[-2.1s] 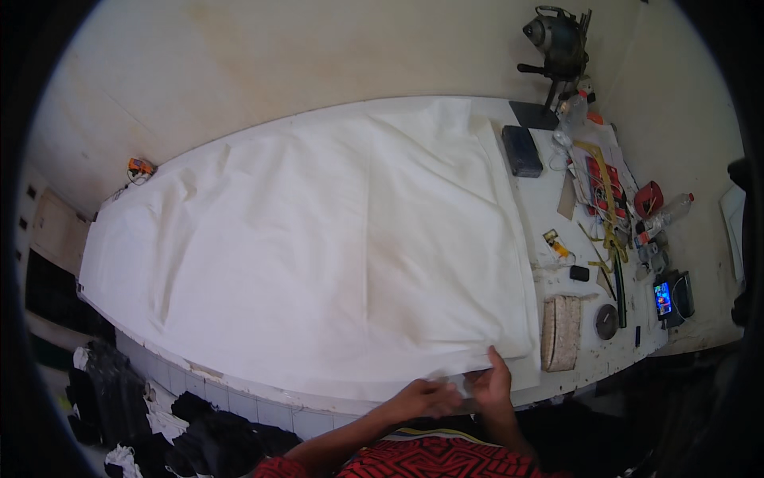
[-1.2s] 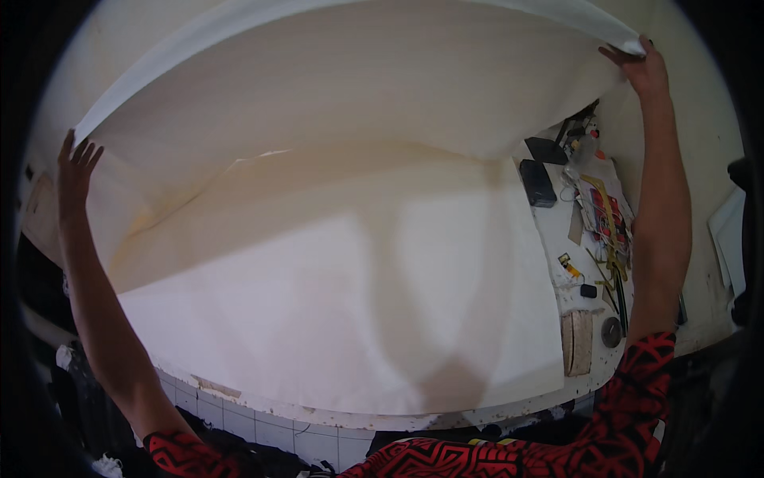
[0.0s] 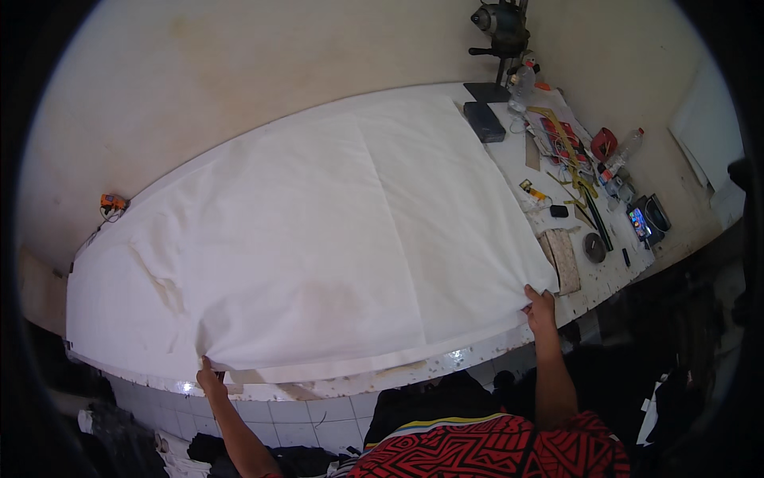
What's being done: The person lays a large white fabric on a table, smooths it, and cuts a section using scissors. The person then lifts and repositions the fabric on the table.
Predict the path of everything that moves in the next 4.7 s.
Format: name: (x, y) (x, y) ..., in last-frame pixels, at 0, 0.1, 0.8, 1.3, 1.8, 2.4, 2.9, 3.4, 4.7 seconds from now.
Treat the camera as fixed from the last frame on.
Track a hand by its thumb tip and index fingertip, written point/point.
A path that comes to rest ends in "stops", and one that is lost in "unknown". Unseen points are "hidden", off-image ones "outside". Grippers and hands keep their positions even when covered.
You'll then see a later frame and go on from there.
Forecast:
large white fabric: (328, 239) (330, 236) (367, 232) (372, 239) (370, 247) (325, 268) (295, 285) (304, 276) (368, 202)
beige block weight: (562, 261) (562, 261) (562, 261) (562, 261) (562, 261) (562, 261) (562, 261) (562, 261) (527, 263)
left hand: (201, 355)/(208, 359) (198, 358)/(206, 361) (190, 334)/(181, 327) (235, 352)/(229, 351) (239, 364)/(229, 358) (193, 354)/(200, 344) (198, 365)/(202, 369) (207, 366)/(207, 370) (521, 225)/(522, 209)
right hand: (525, 287)/(528, 285) (525, 293)/(527, 291) (535, 292)/(527, 293) (540, 290)/(539, 289) (545, 294)/(548, 291) (524, 279)/(530, 260) (519, 278)/(523, 260) (519, 280)/(523, 262) (515, 290)/(538, 257)

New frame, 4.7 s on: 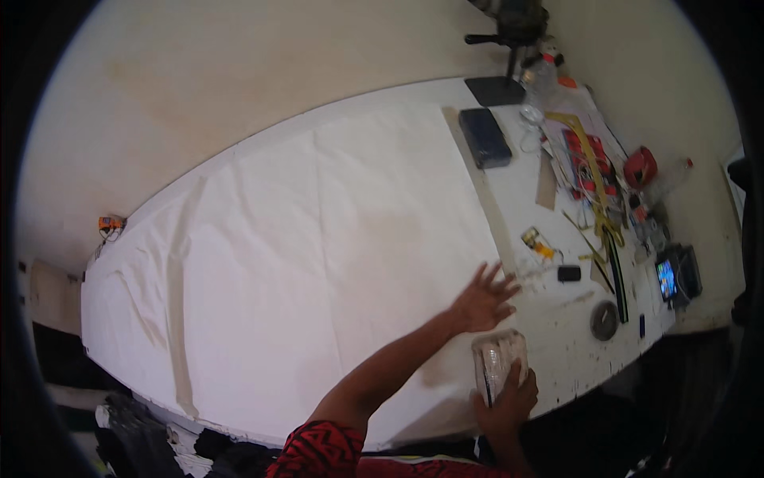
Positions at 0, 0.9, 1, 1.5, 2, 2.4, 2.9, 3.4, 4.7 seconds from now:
large white fabric: (310, 275) (328, 228) (326, 226) (325, 223) (283, 216) stops
beige block weight: (500, 364) hidden hidden hidden hidden hidden hidden (510, 387) (510, 387)
dark blue block weight: (485, 137) (485, 137) (485, 137) (485, 137) (485, 137) (481, 134) (426, 115) (441, 121) (441, 121)
left hand: (509, 305)/(516, 279) (326, 149)/(321, 137) (327, 149)/(323, 136) (358, 144)/(356, 131) (362, 140)/(357, 128) (490, 220)/(488, 196) (460, 248)/(468, 229) (382, 353)/(378, 329) (326, 453)/(310, 434)
right hand: (479, 391)/(518, 356) (400, 108)/(398, 105) (402, 108)/(399, 106) (433, 106)/(435, 103) (394, 127)/(395, 115) (482, 154)/(502, 130) (417, 127)/(430, 111) (473, 255)/(475, 230) (396, 452)/(390, 431)

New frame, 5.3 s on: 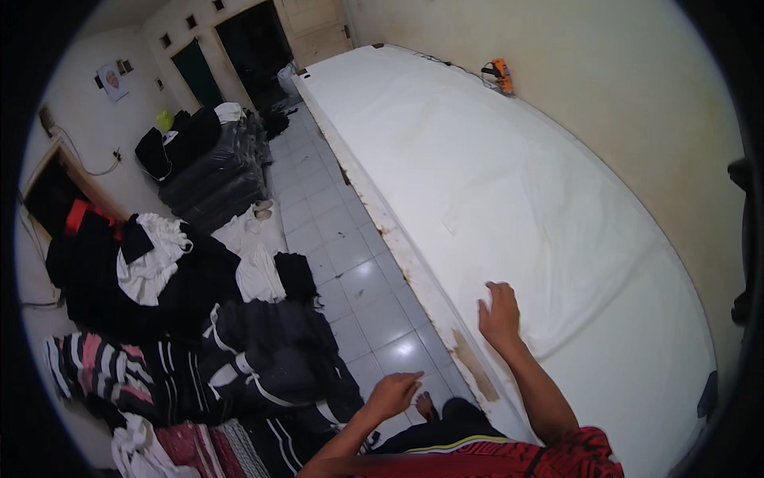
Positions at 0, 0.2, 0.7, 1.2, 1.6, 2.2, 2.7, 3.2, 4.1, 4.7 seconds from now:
large white fabric: (549, 263) (549, 263) (549, 263) (549, 263) (369, 83) (361, 78) (350, 65) (340, 36) (358, 56) (368, 66)
left hand: (421, 387)/(424, 376) (367, 312)/(369, 302) (303, 210)/(305, 212) (315, 115)/(318, 107) (319, 94)/(322, 93) (387, 48)/(389, 47) (360, 59)/(364, 64) (400, 6)/(402, 4) (398, 34)/(400, 35) (394, 47)/(395, 48)
right hand: (480, 314)/(485, 299) (421, 248)/(426, 248) (352, 144)/(354, 134) (337, 111)/(340, 112) (340, 90)/(338, 93) (306, 99)/(308, 104) (311, 83)/(315, 87) (290, 38)/(291, 41) (300, 84)/(302, 90) (303, 93)/(303, 98)

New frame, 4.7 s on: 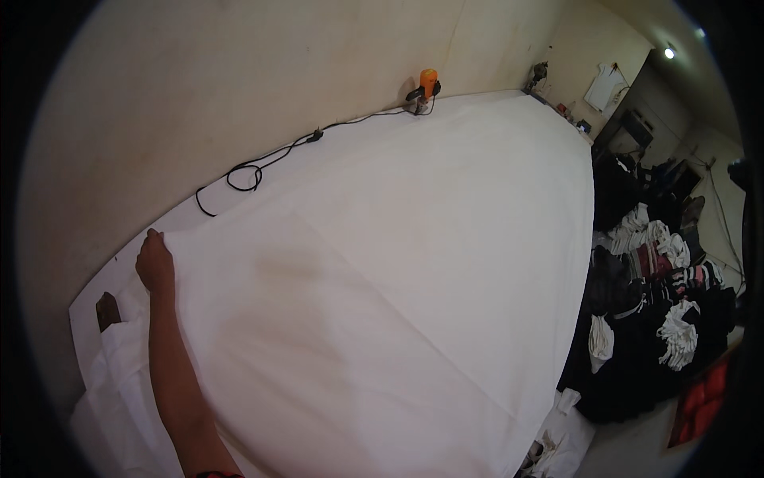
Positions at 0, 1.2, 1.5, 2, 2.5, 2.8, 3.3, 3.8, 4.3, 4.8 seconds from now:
large white fabric: (406, 275) (458, 286) (427, 299) (458, 268) (467, 297) (462, 280) (465, 277) (448, 271) (496, 292) (534, 291)
left hand: (157, 238)/(153, 242) (193, 371)/(170, 352) (157, 312)/(138, 299) (151, 218)/(143, 220) (91, 168)/(79, 167) (121, 224)/(114, 224) (125, 236)/(122, 234) (269, 317)/(255, 288) outside/(490, 468) outside
right hand: (489, 476)/(481, 476) (486, 472)/(474, 468) (493, 474)/(478, 468) (519, 468)/(511, 459) outside outside outside (504, 449)/(495, 450) (505, 448)/(496, 442) (570, 304)/(563, 302)

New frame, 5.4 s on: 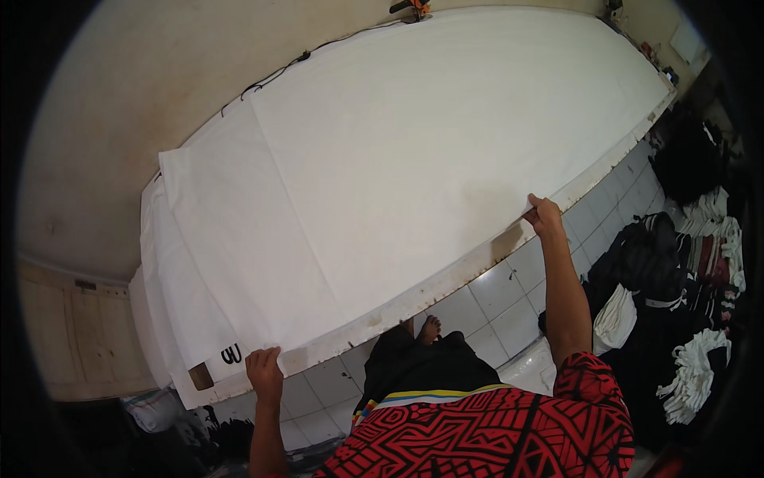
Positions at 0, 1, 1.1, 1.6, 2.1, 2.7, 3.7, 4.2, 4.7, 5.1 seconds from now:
large white fabric: (382, 173) (397, 174) (384, 174) (374, 181) (372, 185) (457, 135) (582, 82) (593, 71) (607, 66) (617, 60)
left hand: (276, 358)/(278, 349) (261, 356)/(261, 349) (265, 356)/(266, 348) (269, 358)/(271, 350) (272, 359)/(273, 351) (349, 247)/(334, 237) (518, 109)/(504, 95) (635, 133)/(632, 124) (647, 119)/(643, 112) (658, 120)/(657, 115)
right hand: (531, 191)/(525, 195) (533, 200)/(530, 206) (532, 198)/(529, 205) (525, 204)/(523, 211) (524, 205)/(524, 212) (559, 166)/(554, 171) (624, 125)/(620, 130) (634, 118)/(632, 122) (644, 107)/(642, 110) (653, 102)/(651, 106)

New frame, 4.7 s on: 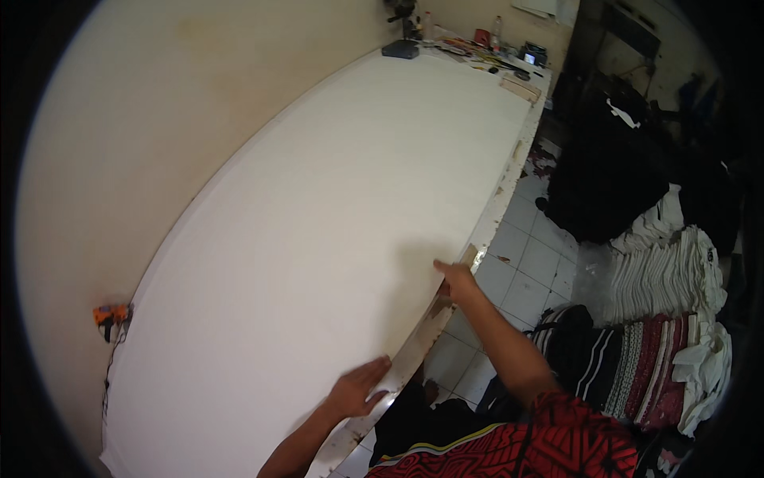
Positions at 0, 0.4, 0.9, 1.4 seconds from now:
large white fabric: (298, 263) (342, 196) (398, 137) (423, 117)
left hand: (384, 382)/(383, 352) (457, 312)/(463, 284) (490, 218)/(486, 198) (491, 178)/(485, 165)
right hand: (436, 261)/(436, 265) (477, 200)/(477, 207) (503, 148)/(503, 156) (516, 118)/(519, 118)

